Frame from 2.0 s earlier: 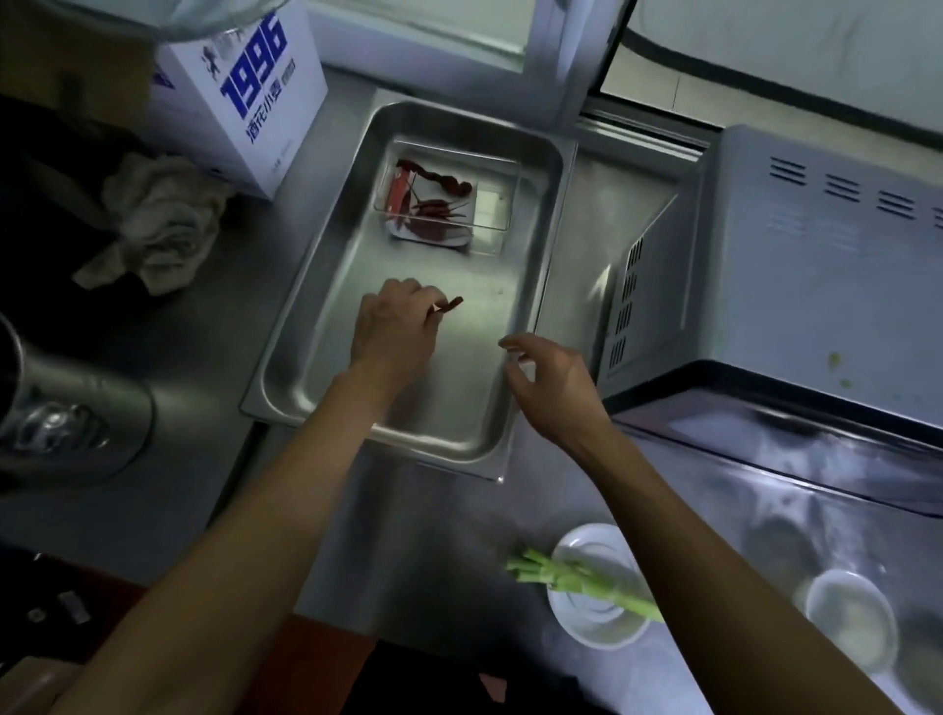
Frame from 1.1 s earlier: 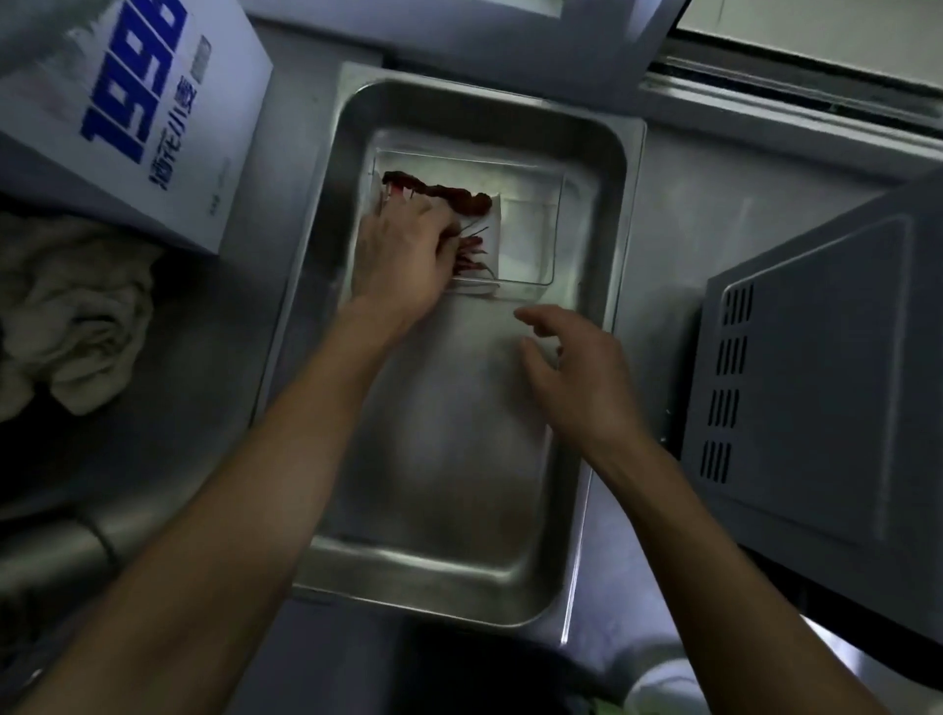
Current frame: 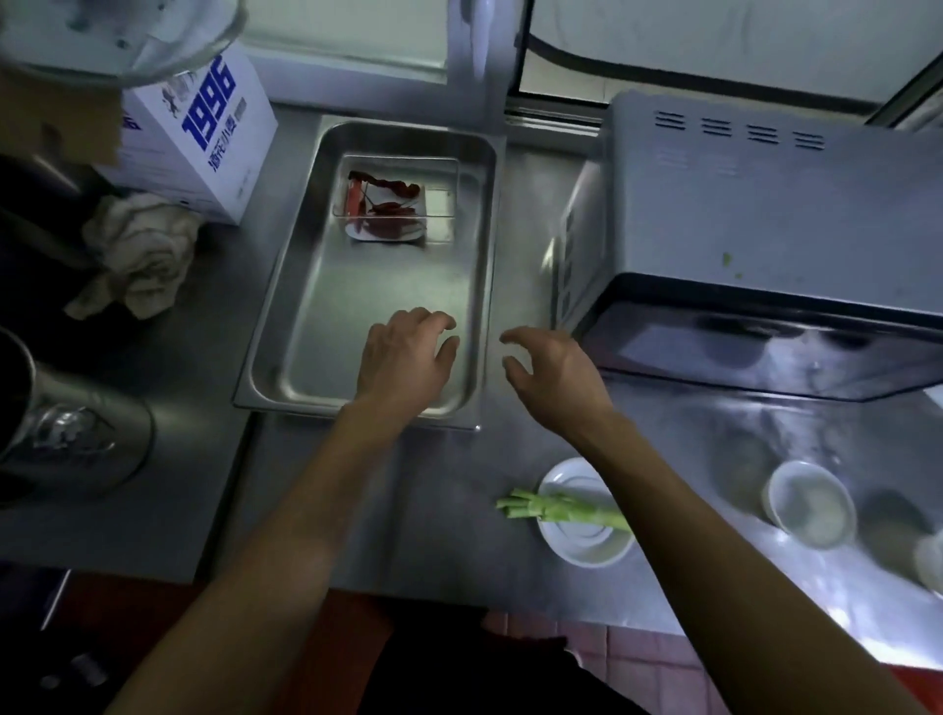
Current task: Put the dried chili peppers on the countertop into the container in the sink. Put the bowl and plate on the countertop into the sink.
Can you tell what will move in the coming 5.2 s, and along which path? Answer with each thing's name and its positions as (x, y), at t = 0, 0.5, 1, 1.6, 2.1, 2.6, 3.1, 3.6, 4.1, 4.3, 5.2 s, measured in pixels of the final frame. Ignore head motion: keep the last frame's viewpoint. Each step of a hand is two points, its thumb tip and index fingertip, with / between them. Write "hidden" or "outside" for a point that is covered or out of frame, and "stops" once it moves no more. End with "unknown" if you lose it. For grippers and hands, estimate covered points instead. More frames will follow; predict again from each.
small white bowl: (810, 504) (810, 504) (810, 504) (810, 504) (837, 507) (851, 543) (765, 601) outside (408, 664) (377, 579) (295, 305)
small white bowl: (931, 563) (931, 563) (931, 563) (931, 563) (934, 561) (920, 550) (839, 553) (677, 602) (551, 560) (501, 488) (404, 304)
left hand: (451, 339)/(446, 325) (661, 513)/(650, 491) (877, 653)/(882, 607) (851, 573)/(861, 503) (868, 556)/(870, 490) (897, 584)/(878, 512) (825, 633)/(787, 554) outside/(571, 669) (475, 680)/(415, 619) (436, 591)/(379, 528) (336, 322)/(307, 260)
right hand: (509, 359)/(505, 338) (759, 558)/(752, 520) outside outside (939, 596)/outside (939, 589)/outside (861, 622)/(855, 531) (685, 701)/(675, 595) (532, 657)/(522, 550) (481, 562)/(477, 465) (369, 336)/(384, 268)

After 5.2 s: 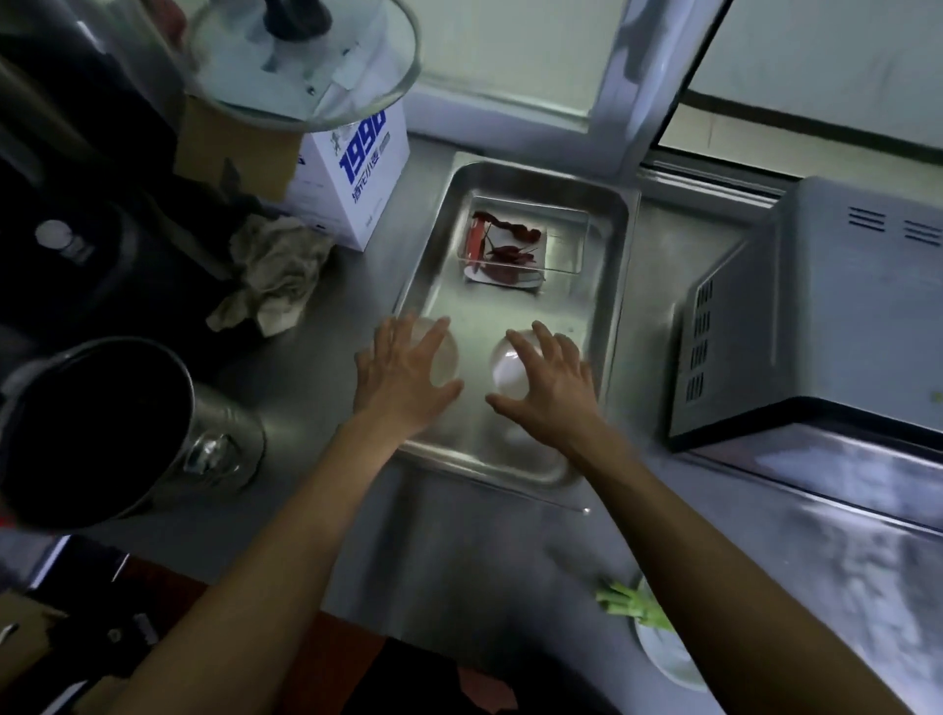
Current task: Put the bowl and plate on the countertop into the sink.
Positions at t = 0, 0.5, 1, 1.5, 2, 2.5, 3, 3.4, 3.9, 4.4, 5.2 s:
small white bowl: (421, 354) (435, 298) (467, 297) (469, 306) (447, 298) (447, 298) hidden hidden hidden hidden hidden
small white bowl: (526, 366) (510, 315) (539, 319) (536, 329) (485, 294) (455, 290) (455, 303) (463, 307) (463, 307) (463, 307) hidden
left hand: (461, 380)/(442, 313) (462, 326)/(456, 264) (490, 327)/(488, 271) (494, 331)/(489, 279) (428, 301)/(424, 264) (406, 290)/(406, 271) (405, 297)/(408, 280) (431, 322)/(434, 293) (518, 412)/(523, 365) (782, 704)/(801, 633) outside
right hand: (491, 398)/(515, 330) (473, 336)/(507, 283) (504, 339)/(539, 286) (501, 346)/(539, 294) (451, 315)/(481, 257) (430, 320)/(448, 267) (427, 325)/(447, 283) (474, 340)/(499, 301) (578, 449)/(607, 404) outside outside

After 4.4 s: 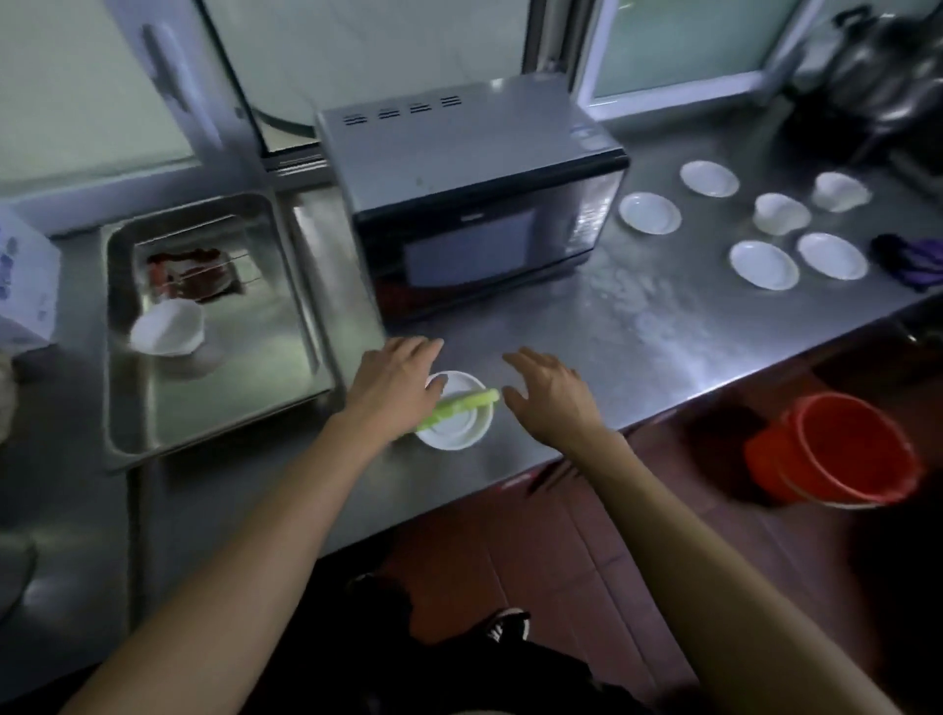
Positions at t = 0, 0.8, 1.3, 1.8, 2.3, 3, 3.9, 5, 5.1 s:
small white bowl: (781, 214) (781, 214) (781, 214) (781, 214) (781, 214) (781, 214) (778, 211) (721, 287) (714, 313)
small white bowl: (840, 192) (840, 192) (840, 192) (840, 192) (840, 192) (840, 192) (830, 190) (761, 234) (755, 253)
left hand: (441, 376)/(435, 338) (685, 364)/(688, 336) (751, 305)/(754, 285) (867, 292)/(868, 273) (879, 271)/(872, 254) (808, 223)/(795, 199) (815, 216)/(792, 187) (767, 277)/(721, 252) (761, 301)/(714, 278)
right hand: (506, 389)/(507, 354) (744, 410)/(746, 382) (811, 347)/(817, 322) (926, 331)/(931, 313) (937, 295)/(934, 277) (869, 215)/(868, 200) (822, 202)/(815, 175) (769, 260)/(739, 222) (765, 280)/(731, 241)

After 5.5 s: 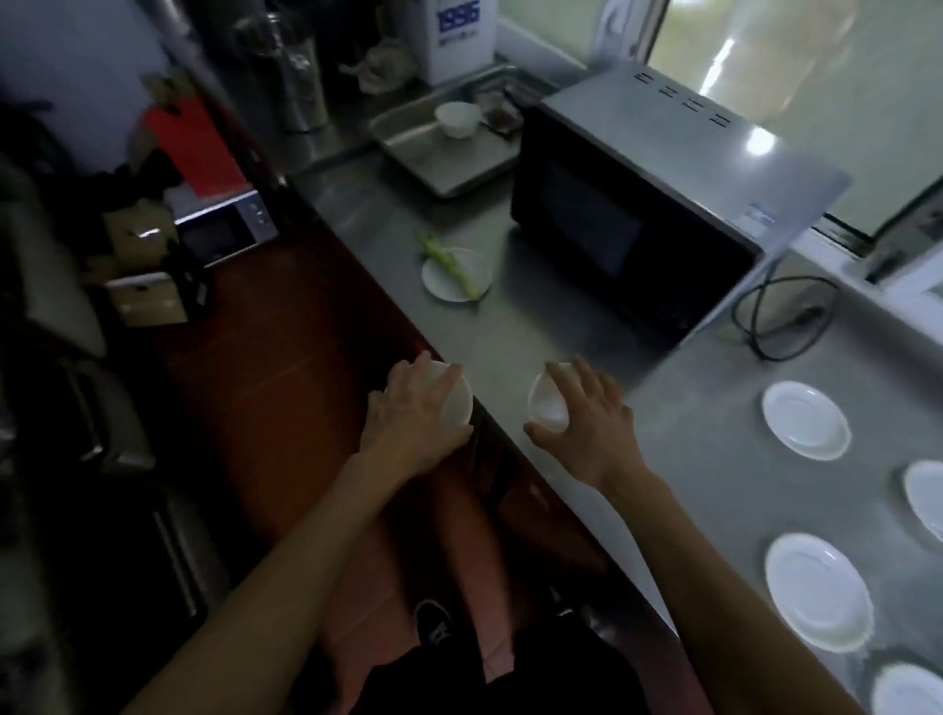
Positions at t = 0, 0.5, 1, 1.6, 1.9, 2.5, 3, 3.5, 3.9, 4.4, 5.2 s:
small white bowl: (435, 397) (331, 332) (290, 244) (265, 165) (305, 142) (399, 105) (453, 90) (465, 104) (466, 114) (462, 107) hidden
small white bowl: (564, 400) (417, 310) (370, 221) (340, 169) (369, 159) (448, 134) (464, 125) (467, 124) (472, 131) (484, 117) (461, 117)
left hand: (473, 424)/(457, 360) (368, 346)/(344, 294) (324, 253)/(299, 208) (286, 174)/(282, 144) (321, 153)/(323, 121) (409, 121)/(417, 90) (453, 110)/(466, 87) (466, 121)/(483, 99) (467, 129)/(485, 107) (462, 114)/(476, 96) (426, 81)/(434, 83)
right hand: (528, 428)/(553, 362) (392, 339)/(402, 280) (347, 242)/(355, 198) (309, 183)/(332, 145) (337, 171)/(362, 136) (417, 133)/(451, 111) (436, 118)/(472, 104) (442, 114)/(478, 105) (448, 121)/(484, 113) (461, 106)/(495, 100) (438, 116)/(462, 101)

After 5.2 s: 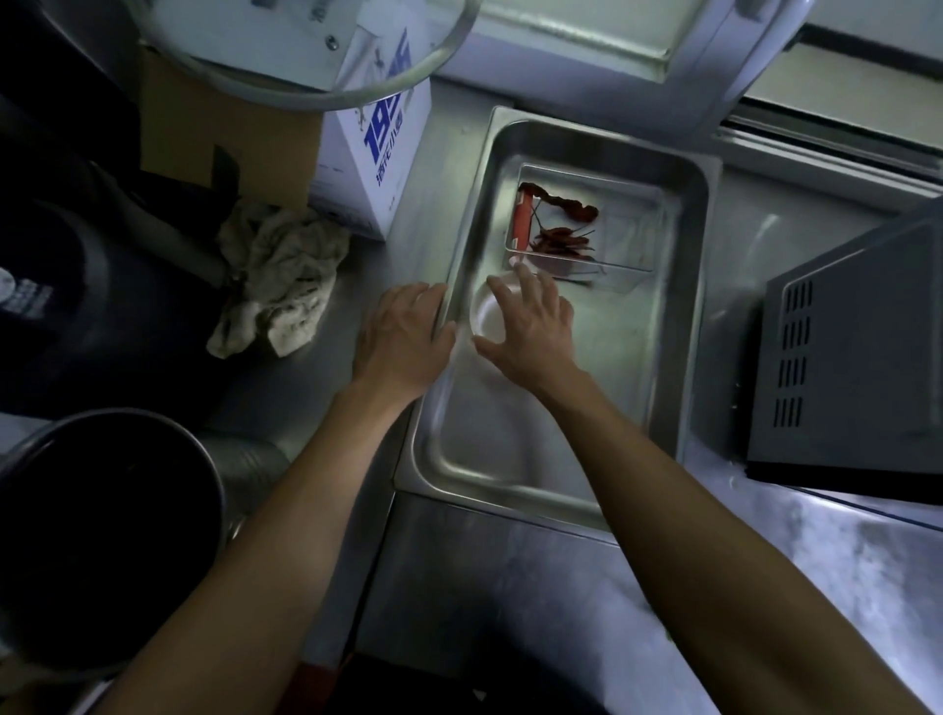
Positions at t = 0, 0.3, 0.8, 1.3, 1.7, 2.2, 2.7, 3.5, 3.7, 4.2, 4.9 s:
left hand: (449, 322)/(440, 291) (446, 331)/(436, 300) (522, 383)/(522, 338) (754, 584)/(756, 528) outside outside outside outside outside outside outside
right hand: (476, 340)/(494, 281) (475, 337)/(494, 285) (578, 398)/(604, 359) (801, 629)/(822, 579) outside outside outside outside outside outside outside

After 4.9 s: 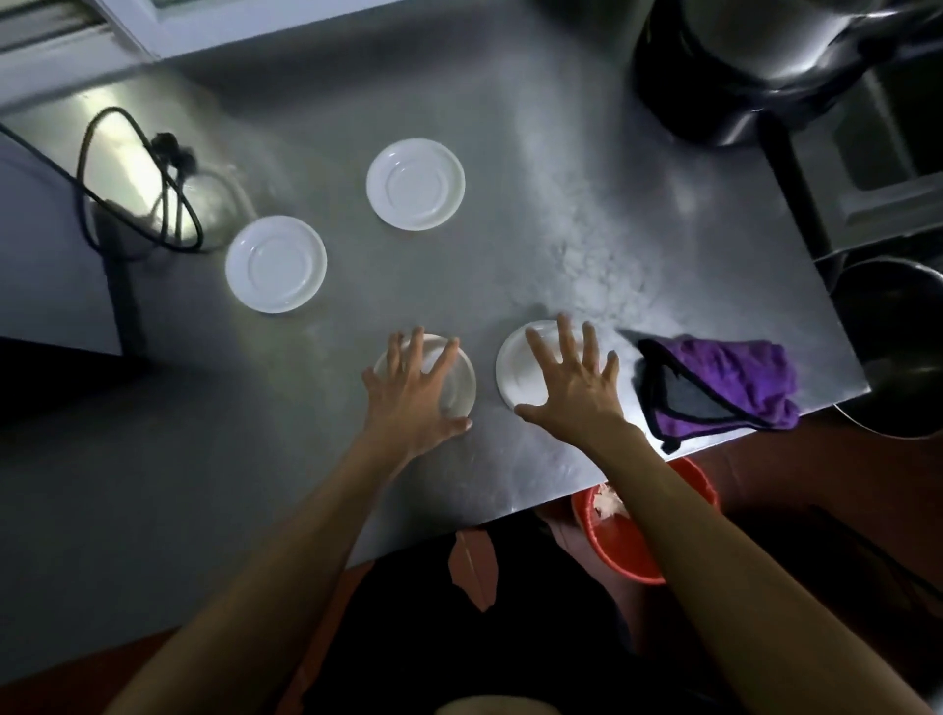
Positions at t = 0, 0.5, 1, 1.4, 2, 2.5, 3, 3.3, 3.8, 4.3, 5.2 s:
small white plate: (424, 382) (425, 388) (374, 430) (260, 543) outside outside outside outside outside outside outside
small white plate: (545, 369) (544, 368) (491, 373) (364, 441) outside outside outside outside outside outside outside
left hand: (471, 424)/(450, 339) (471, 428)/(449, 346) (434, 457)/(385, 379) (327, 552)/(241, 494) outside outside outside outside outside outside outside
right hand: (516, 408)/(537, 327) (503, 418)/(512, 329) (462, 429)/(454, 338) (355, 508)/(312, 417) outside outside outside outside outside outside outside

